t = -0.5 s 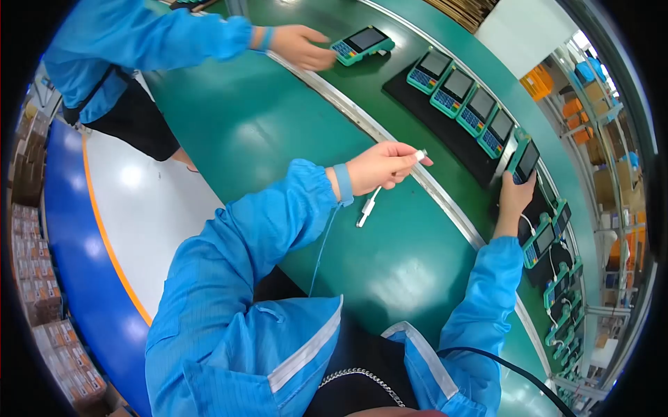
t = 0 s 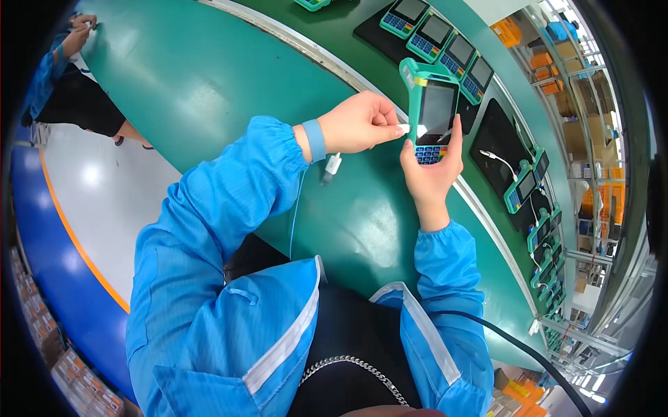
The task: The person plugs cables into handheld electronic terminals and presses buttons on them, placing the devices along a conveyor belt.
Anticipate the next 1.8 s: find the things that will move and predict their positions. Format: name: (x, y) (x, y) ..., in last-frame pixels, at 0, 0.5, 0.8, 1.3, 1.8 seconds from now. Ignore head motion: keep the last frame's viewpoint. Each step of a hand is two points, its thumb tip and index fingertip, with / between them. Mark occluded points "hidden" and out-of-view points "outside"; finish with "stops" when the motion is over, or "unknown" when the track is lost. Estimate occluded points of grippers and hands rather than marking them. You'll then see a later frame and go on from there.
green handheld terminal: (433, 112) (507, 112) (523, 136) (516, 140) (516, 140)
short white cable: (337, 158) (474, 90) (512, 104) (515, 113) hidden
left hand: (403, 130)/(392, 134) (374, 73)/(391, 83) (366, 68)/(386, 78) (362, 76)/(377, 79) (231, 119)/(246, 83)
right hand: (408, 142)/(456, 114) (497, 120)/(514, 124) (513, 137)/(529, 153) (500, 217)/(520, 214) (481, 150)/(498, 139)

